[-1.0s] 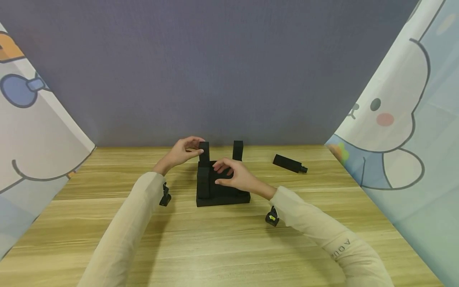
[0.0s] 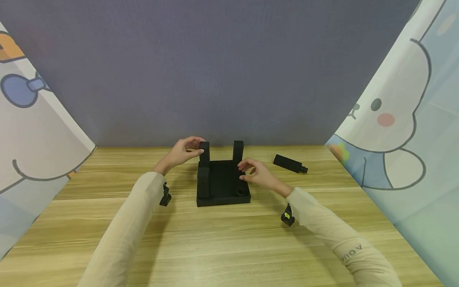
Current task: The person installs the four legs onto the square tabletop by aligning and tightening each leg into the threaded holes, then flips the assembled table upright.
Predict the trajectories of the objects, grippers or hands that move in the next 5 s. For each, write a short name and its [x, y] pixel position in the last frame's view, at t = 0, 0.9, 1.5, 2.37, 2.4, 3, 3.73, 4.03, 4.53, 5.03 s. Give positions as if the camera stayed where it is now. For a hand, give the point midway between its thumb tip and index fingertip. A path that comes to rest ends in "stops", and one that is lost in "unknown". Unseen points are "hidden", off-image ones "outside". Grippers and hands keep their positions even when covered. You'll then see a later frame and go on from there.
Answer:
right hand: [239, 173] [260, 165] [273, 159] [281, 157] [281, 157] [281, 159] [282, 159] [282, 158] [284, 156] [287, 153]

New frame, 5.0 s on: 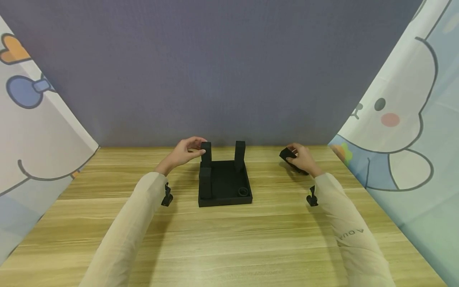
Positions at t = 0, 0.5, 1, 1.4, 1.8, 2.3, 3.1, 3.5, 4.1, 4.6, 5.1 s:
black square table leg: [293, 160] [293, 160] [290, 159] [287, 159] [281, 159] [271, 162] [257, 165] [251, 169] [247, 176] stops
right hand: [290, 153] [291, 151] [289, 150] [288, 150] [283, 151] [272, 154] [259, 157] [253, 162] [248, 170] stops

